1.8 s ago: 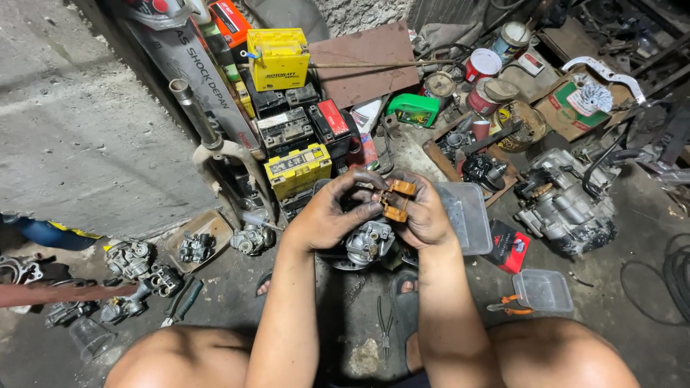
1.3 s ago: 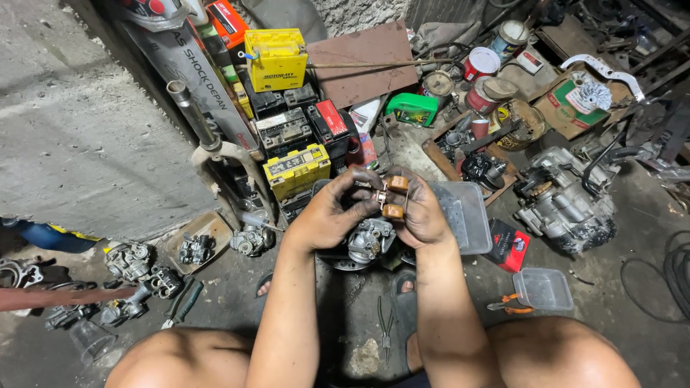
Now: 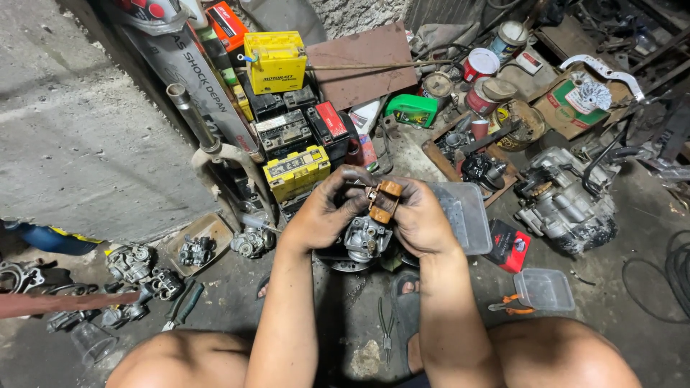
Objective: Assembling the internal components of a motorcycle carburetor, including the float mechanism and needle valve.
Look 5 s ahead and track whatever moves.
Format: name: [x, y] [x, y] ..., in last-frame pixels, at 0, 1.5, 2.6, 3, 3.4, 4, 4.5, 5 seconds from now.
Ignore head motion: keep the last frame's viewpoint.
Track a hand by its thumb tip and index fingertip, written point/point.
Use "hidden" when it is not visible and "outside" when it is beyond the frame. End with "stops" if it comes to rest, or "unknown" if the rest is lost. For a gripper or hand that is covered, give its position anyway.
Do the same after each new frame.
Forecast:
orange carburetor float: [385, 202] [385, 201] [379, 200] [380, 201] [378, 203] [379, 202] [376, 200] [372, 195]
silver carburetor body: [365, 236] [364, 234] [362, 232] [362, 232] [362, 234] [363, 233] [361, 232] [354, 227]
left hand: [367, 198]/[370, 184] [368, 197]/[369, 182] [362, 194]/[365, 180] [363, 195]/[365, 182] [363, 191]/[366, 181] [364, 192]/[366, 183] [360, 191]/[364, 179] [355, 191]/[358, 177]
right hand: [365, 191]/[366, 181] [364, 192]/[366, 188] [365, 195]/[365, 193] [367, 196]/[365, 191] [368, 198]/[366, 190] [369, 203]/[365, 193] [384, 183]/[371, 172] [362, 230]/[374, 174]

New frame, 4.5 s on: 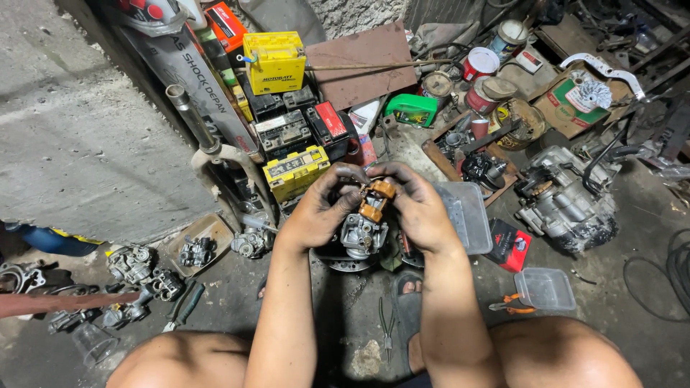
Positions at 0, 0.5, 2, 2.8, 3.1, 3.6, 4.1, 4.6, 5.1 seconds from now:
orange carburetor float: [376, 200] [372, 195] [393, 180] [382, 176] [385, 175] [381, 176] [379, 177] [385, 176] [402, 178]
silver carburetor body: [361, 232] [355, 227] [356, 205] [356, 203] [363, 211] [366, 216] [365, 216] [362, 212] [357, 210]
left hand: [360, 191]/[364, 179] [355, 191]/[358, 177] [326, 158]/[349, 160] [339, 158]/[355, 156] [358, 177]/[362, 166] [365, 182]/[370, 173] [362, 181]/[363, 177] [357, 178]/[358, 174] [351, 176]/[353, 172]
right hand: [384, 183]/[371, 172] [362, 230]/[375, 174] [394, 189]/[395, 159] [368, 195]/[386, 157] [377, 188]/[388, 155] [376, 184]/[383, 154] [374, 187]/[382, 156] [400, 168]/[384, 159] [427, 160]/[394, 149]

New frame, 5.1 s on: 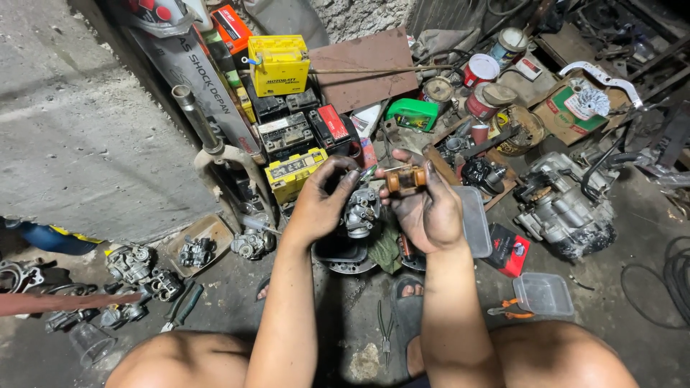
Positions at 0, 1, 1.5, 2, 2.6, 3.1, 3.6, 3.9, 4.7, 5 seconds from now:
orange carburetor float: [405, 180] [367, 195] [362, 198] [357, 194] [361, 191] [382, 177] [375, 178] [372, 180] stops
left hand: [355, 177]/[356, 174] [337, 172]/[336, 163] [335, 173]/[337, 166] [332, 165]/[334, 160] [332, 167]/[334, 163] [345, 171]/[347, 169] [357, 180]/[360, 173] stops
right hand: [430, 162]/[397, 151] [389, 174]/[367, 179] [386, 175]/[365, 179] [347, 218]/[355, 174] [353, 210]/[362, 166] [378, 189]/[383, 157] [371, 194]/[377, 161] [370, 194]/[377, 162] [370, 199]/[381, 170] [370, 199]/[380, 169]

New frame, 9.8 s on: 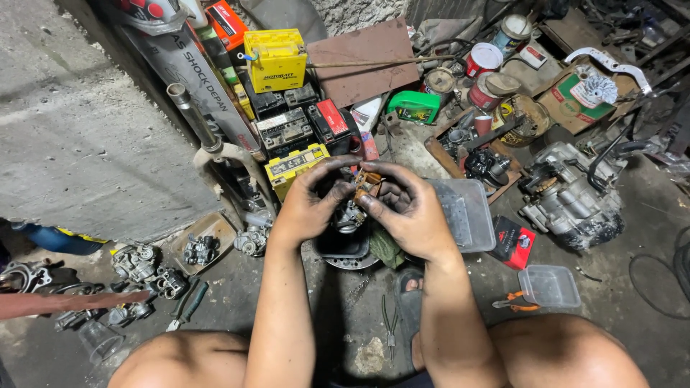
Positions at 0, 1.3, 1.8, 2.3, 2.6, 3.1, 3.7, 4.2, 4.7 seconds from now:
silver carburetor body: [349, 213] [347, 185] [346, 178] [349, 177] [351, 179] [353, 181] [351, 181] [354, 181] [359, 180]
left hand: [355, 186]/[358, 162] [310, 151]/[333, 149] [309, 152]/[324, 147] [310, 152]/[329, 152] [315, 154]/[332, 153] [311, 152]/[330, 151] [306, 153]/[324, 151] [308, 151]/[326, 150] [320, 157]/[337, 152]
right hand: [364, 201]/[369, 165] [373, 189]/[384, 161] [358, 190]/[370, 162] [358, 191]/[366, 164] [356, 189]/[365, 164] [353, 192]/[360, 164] [349, 190]/[357, 162] [349, 189]/[362, 164] [359, 183]/[372, 167]

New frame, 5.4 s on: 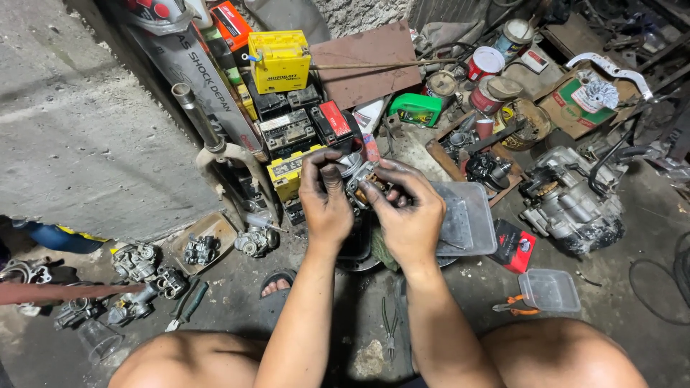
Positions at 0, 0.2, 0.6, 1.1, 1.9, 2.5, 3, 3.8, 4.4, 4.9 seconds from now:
orange carburetor float: [370, 189] [370, 191] [371, 198] [368, 217] [370, 219] [369, 222] [381, 228] [380, 222] [380, 224] [377, 208]
silver carburetor body: [360, 182] [360, 184] [364, 188] [373, 211] [371, 214] [371, 216] [379, 220] [376, 219] [377, 220] [373, 211]
left hand: [332, 164]/[343, 156] [331, 164]/[343, 157] [342, 167]/[352, 162] [356, 171]/[364, 167] [349, 164]/[367, 164] [350, 166]/[366, 166] [381, 216]/[394, 187] [376, 213]/[381, 189] [379, 212]/[381, 188] [368, 198]/[369, 180]
right hand: [362, 181]/[376, 173] [363, 188]/[378, 172] [368, 191]/[383, 171] [378, 210]/[384, 192] [381, 204]/[387, 194] [382, 210]/[387, 195] [382, 211]/[394, 197] [387, 210]/[388, 193] [389, 211]/[389, 196] [401, 187]/[394, 172]

